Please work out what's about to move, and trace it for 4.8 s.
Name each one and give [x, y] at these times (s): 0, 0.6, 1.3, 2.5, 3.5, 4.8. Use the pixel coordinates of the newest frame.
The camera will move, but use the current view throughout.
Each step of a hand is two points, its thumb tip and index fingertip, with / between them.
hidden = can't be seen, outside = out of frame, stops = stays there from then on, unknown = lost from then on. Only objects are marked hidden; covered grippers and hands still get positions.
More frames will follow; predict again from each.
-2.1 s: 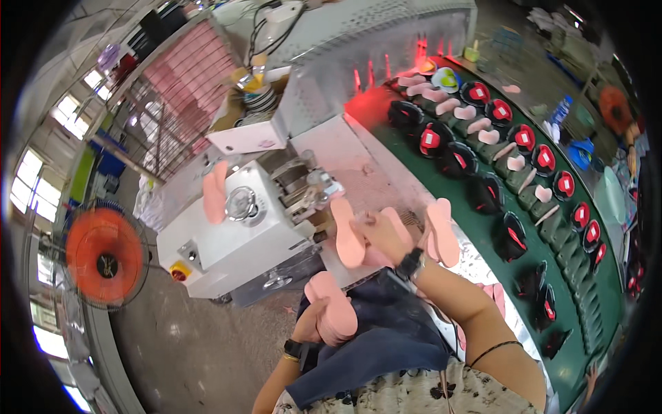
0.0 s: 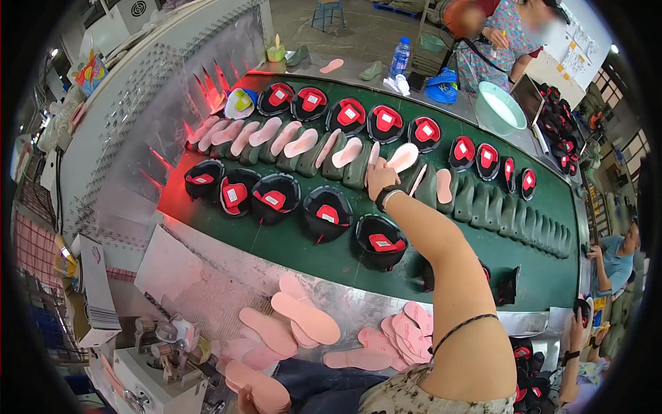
stack of pink insoles: [258, 387] [260, 390] [261, 392] [269, 400] [272, 402] outside
pink insole: [402, 158] [402, 165] [407, 156] [407, 149] [388, 163] [384, 165]
green shoe last: [391, 169] [384, 170] [394, 154] [399, 152] [379, 169] [374, 167]
left hand: [250, 382]/[261, 377] [249, 380]/[266, 376] [246, 393]/[277, 391] [250, 398]/[269, 391] [256, 402]/[268, 392] outside/[265, 403]
right hand: [373, 183]/[376, 165] [376, 195]/[379, 163] [390, 186]/[404, 152] [394, 175]/[409, 145] [374, 179]/[384, 175] [435, 181]/[436, 187]

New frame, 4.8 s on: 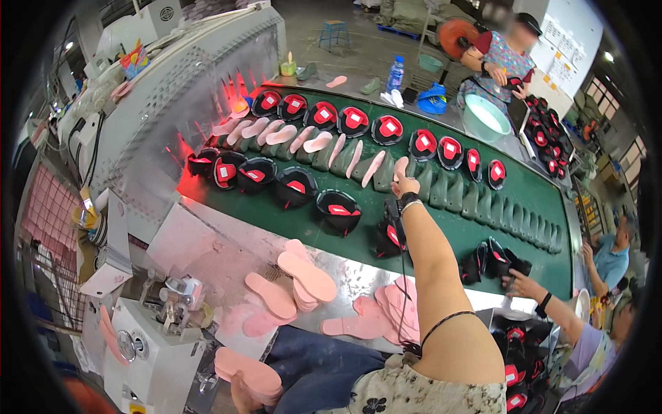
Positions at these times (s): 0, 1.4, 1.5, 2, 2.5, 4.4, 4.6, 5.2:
stack of pink insoles: [248, 375] [263, 374] [262, 371] [259, 365] [259, 363] [263, 356] [263, 355] [258, 348]
pink insole: [400, 169] hidden hidden hidden [351, 147] stops
pink insole: hidden [175, 297] [172, 291] [193, 237] [394, 165] hidden hidden [371, 153]
pink insole: hidden hidden hidden hidden hidden [220, 264] [202, 231] [427, 165]
left hand: [233, 373]/[245, 364] [264, 379]/[263, 365] [258, 368]/[266, 355] [247, 361]/[260, 356] [245, 361]/[255, 354] [252, 350]/[259, 345] [255, 350]/[262, 345] [242, 343]/[254, 336]
right hand: [398, 170]/[400, 176] [214, 285]/[210, 272] [224, 272]/[214, 258] [216, 219]/[218, 220] [389, 173]/[392, 173] [202, 248]/[204, 244] [216, 216]/[216, 215] [417, 175]/[424, 169]

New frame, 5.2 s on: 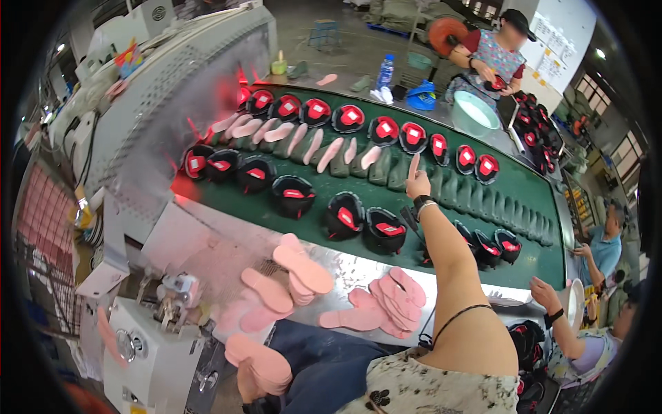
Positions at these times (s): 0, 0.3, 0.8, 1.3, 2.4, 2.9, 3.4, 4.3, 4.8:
stack of pink insoles: [259, 363] [255, 370] [260, 363] [262, 381] [254, 378] [259, 366] [259, 380] [267, 391] [256, 384]
pink insole: [415, 168] [383, 164] [369, 161] stops
pink insole: hidden hidden hidden [202, 302] [381, 168] stops
pink insole: hidden hidden hidden hidden hidden hidden hidden [184, 301] [231, 209]
left hand: [242, 359]/[254, 352] [241, 365]/[255, 357] [258, 363]/[256, 356] [251, 381]/[260, 371] [239, 376]/[254, 374] [246, 365]/[266, 359] [249, 377]/[255, 369] [261, 391]/[267, 379] [248, 383]/[262, 372]
right hand: [406, 180]/[412, 173] [387, 178]/[391, 171] [257, 342]/[258, 337] [211, 290]/[212, 283] [373, 179]/[376, 177] [300, 237]/[299, 238] [255, 364]/[252, 354] [210, 277]/[209, 259] [244, 214]/[247, 212]

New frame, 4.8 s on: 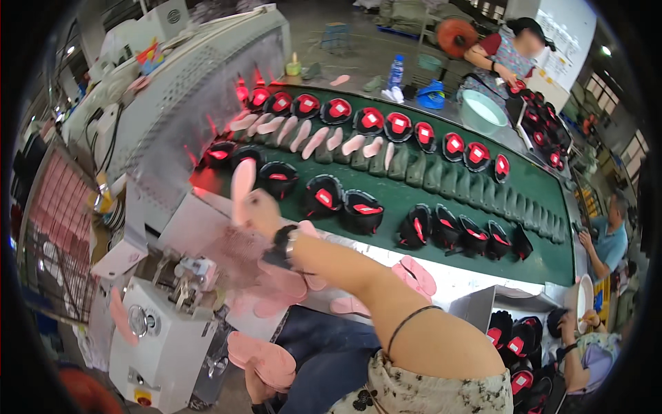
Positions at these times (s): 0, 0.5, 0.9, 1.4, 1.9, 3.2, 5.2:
stack of pink insoles: [262, 359] [268, 351] [267, 349] [272, 367] [257, 367] [268, 361] [277, 355]
pink insole: [243, 189] [410, 158] [395, 157] stops
pink insole: hidden hidden hidden [220, 270] [192, 241] [408, 167] [408, 167]
left hand: [254, 357]/[268, 348] [258, 350]/[267, 340] [263, 345]/[267, 339] [266, 368]/[271, 353] [248, 372]/[262, 363] [258, 354]/[272, 345] [269, 354]/[267, 343]
right hand: [254, 197]/[256, 196] [400, 171]/[402, 166] [267, 330]/[271, 327] [222, 265]/[224, 254] [201, 252]/[205, 251] [275, 315]/[273, 307] [282, 333]/[283, 326]

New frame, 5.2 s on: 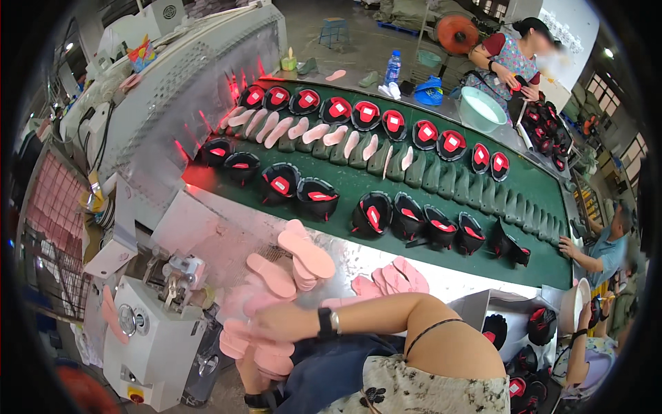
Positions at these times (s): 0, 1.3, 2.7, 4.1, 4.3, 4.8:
stack of pink insoles: [258, 348] [260, 369] [265, 372] [261, 357] [261, 349] [259, 373]
pink insole: hidden [226, 188] [412, 164] stops
pink insole: hidden hidden [205, 280] [429, 167] stops
left hand: [250, 347]/[248, 336] [249, 368]/[255, 363] [257, 369]/[264, 358] [253, 354]/[262, 344] [251, 348]/[255, 337] [252, 371]/[262, 358]
right hand: [258, 326]/[260, 320] [229, 206]/[233, 208] [207, 267]/[213, 258] [378, 178]/[380, 168] [271, 312]/[274, 307] [223, 277]/[226, 259]

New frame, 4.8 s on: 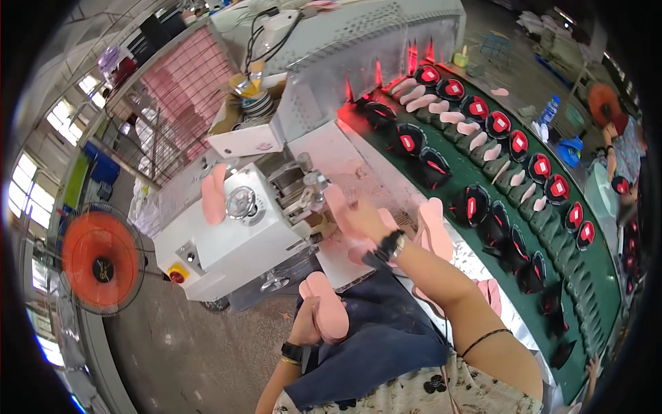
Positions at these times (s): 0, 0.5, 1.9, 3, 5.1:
stack of pink insoles: [324, 306] [316, 308] [335, 285] [431, 145] [472, 275]
pink insole: [339, 209] [332, 201] [549, 219] stops
left hand: [319, 301]/[334, 294] [308, 302]/[326, 298] [340, 273]/[345, 266] [274, 311]/[272, 314] [306, 308]/[308, 290]
right hand: [343, 208]/[352, 195] [336, 188]/[342, 184] [350, 287]/[347, 286] [406, 132]/[402, 137] [322, 306]/[319, 309]

